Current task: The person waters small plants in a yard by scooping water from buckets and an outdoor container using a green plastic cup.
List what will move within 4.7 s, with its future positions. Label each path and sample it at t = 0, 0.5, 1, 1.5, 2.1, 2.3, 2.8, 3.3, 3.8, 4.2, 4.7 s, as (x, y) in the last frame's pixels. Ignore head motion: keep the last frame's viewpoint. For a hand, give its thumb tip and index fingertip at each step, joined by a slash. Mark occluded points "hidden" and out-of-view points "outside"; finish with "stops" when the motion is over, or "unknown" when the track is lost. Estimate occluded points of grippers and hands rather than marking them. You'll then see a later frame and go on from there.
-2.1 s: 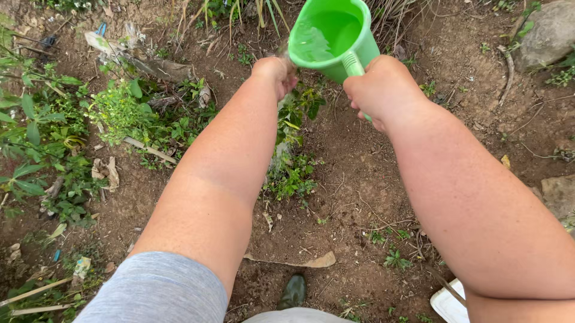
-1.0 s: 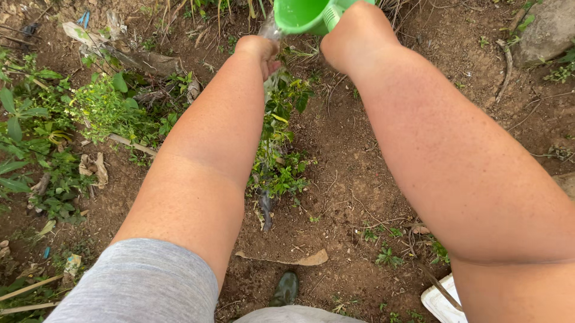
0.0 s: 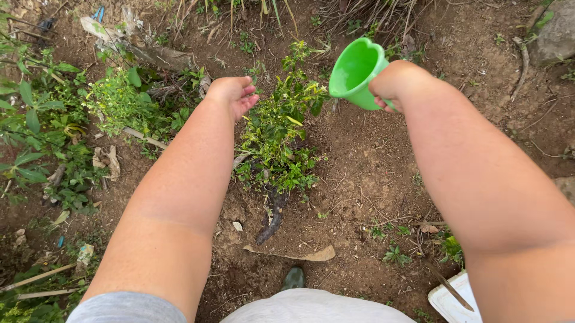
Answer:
green plastic scoop cup: (359, 74) (309, 74) (307, 73) (321, 100) (315, 80) (322, 79) (372, 183) outside outside outside outside
left hand: (249, 80)/(250, 82) (219, 100)/(221, 102) (211, 114)/(214, 115) (212, 128)/(213, 130) (210, 138)/(212, 139) (215, 144)/(217, 145) (243, 183)/(246, 183) (304, 245)/(304, 245) (355, 272)/(352, 270) (384, 282)/(383, 281) (441, 289)/(436, 284)
right hand: (373, 91)/(375, 94) (324, 91)/(325, 92) (324, 86)/(327, 86) (326, 111)/(330, 109) (317, 119)/(322, 112) (325, 125)/(330, 116) (379, 229)/(392, 224) outside outside outside outside

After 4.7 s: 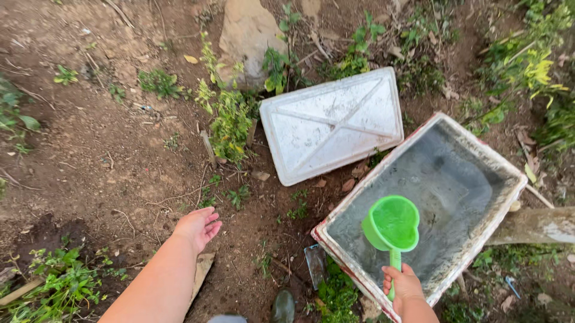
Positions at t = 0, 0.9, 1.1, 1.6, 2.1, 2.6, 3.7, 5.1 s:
green plastic scoop cup: (392, 224) (235, 43) (216, 16) (195, 15) (186, 12) (234, 16) (232, 92) (213, 35)
left hand: (212, 209)/(212, 209) (219, 66)/(224, 65) (206, 52)/(212, 52) (187, 55)/(195, 52) (178, 58)/(181, 58) (178, 69)/(181, 68) (178, 135)/(181, 137) (168, 86)/(172, 85)
right hand: (384, 269)/(392, 268) (261, 95)/(267, 96) (241, 68)/(251, 65) (219, 63)/(236, 52) (208, 49)/(223, 35) (264, 48)/(267, 48) (258, 126)/(264, 135) (239, 54)/(241, 62)

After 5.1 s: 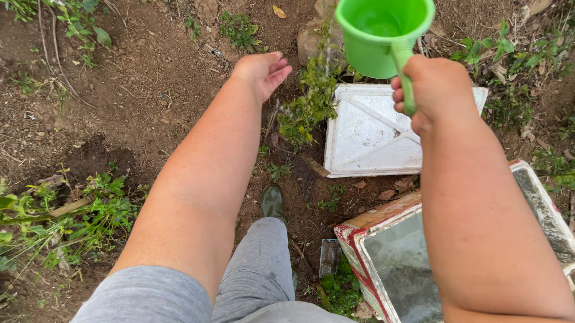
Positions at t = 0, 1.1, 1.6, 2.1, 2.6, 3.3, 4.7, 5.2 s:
green plastic scoop cup: (383, 31) (277, 167) (239, 112) (251, 88) (254, 77) (264, 73) (271, 67) (239, 94)
left hand: (277, 56)/(280, 54) (293, 187)/(297, 192) (251, 131)/(248, 129) (259, 108)/(257, 108) (264, 97)/(258, 97) (273, 92)/(266, 91) (274, 96)/(269, 93) (257, 120)/(250, 118)
right hand: (405, 67)/(399, 74) (286, 210)/(284, 213) (303, 197)/(302, 199) (310, 191)/(309, 193) (313, 190)/(312, 192) (316, 192)/(315, 194) (317, 204)/(316, 204) (318, 214)/(316, 214)

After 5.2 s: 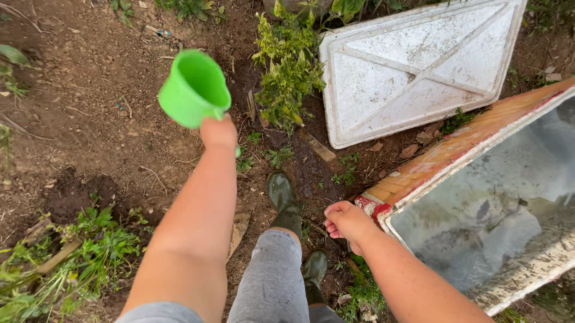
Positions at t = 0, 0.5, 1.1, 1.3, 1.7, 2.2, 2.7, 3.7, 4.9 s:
green plastic scoop cup: (194, 88) (356, 211) (522, 251) (463, 242) (475, 242) (407, 222) (184, 315) outside outside
left hand: (226, 115)/(219, 113) (353, 242)/(360, 244) (231, 226)/(233, 228) (179, 262)/(188, 262) (173, 279)/(183, 278) outside outside outside outside
right hand: (328, 214)/(326, 214) (363, 254)/(348, 256) (478, 277)/(492, 280) (442, 262)/(445, 260) (444, 268)/(448, 275) (408, 275)/(411, 278) outside outside outside

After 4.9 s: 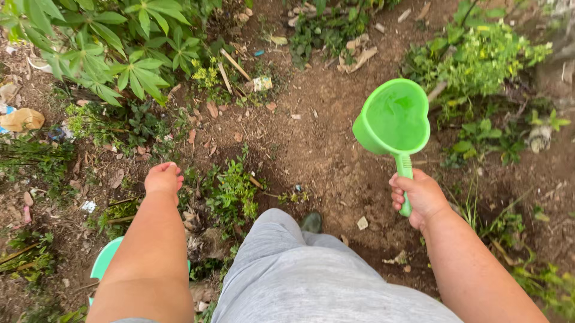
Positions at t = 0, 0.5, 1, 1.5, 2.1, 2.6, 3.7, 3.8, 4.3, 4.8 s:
green plastic scoop cup: (393, 118) (344, 50) outside outside outside outside outside outside outside outside
left hand: (175, 163)/(176, 162) (180, 124)/(181, 126) (144, 57)/(146, 60) outside/(167, 4) outside outside (207, 14)/(210, 17) (205, 15)/(208, 18) (194, 17)/(198, 21) (195, 20)/(203, 25)
right hand: (392, 182)/(397, 181) (351, 109)/(353, 107) (303, 41)/(306, 40) (286, 16)/(289, 14) outside outside outside outside outside outside

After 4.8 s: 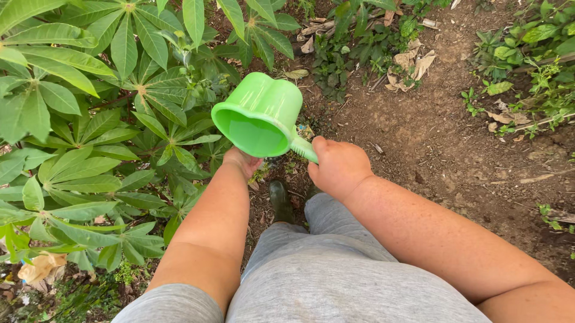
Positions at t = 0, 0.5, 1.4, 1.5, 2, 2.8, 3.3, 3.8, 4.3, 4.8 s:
green plastic scoop cup: (258, 115) (254, 96) (243, 82) (243, 88) (288, 86) (518, 173) outside outside outside outside
left hand: (244, 143)/(253, 141) (256, 126)/(256, 125) (263, 102)/(259, 99) (266, 92)/(264, 90) (284, 74)/(295, 74) (384, 88)/(381, 92) (474, 93)/(467, 96) (514, 153)/(508, 152) outside outside
right hand: (313, 162)/(321, 154) (311, 151)/(316, 137) (308, 146)/(309, 137) (310, 146)/(309, 135) (346, 143)/(348, 133) (503, 214)/(505, 220) outside outside outside outside

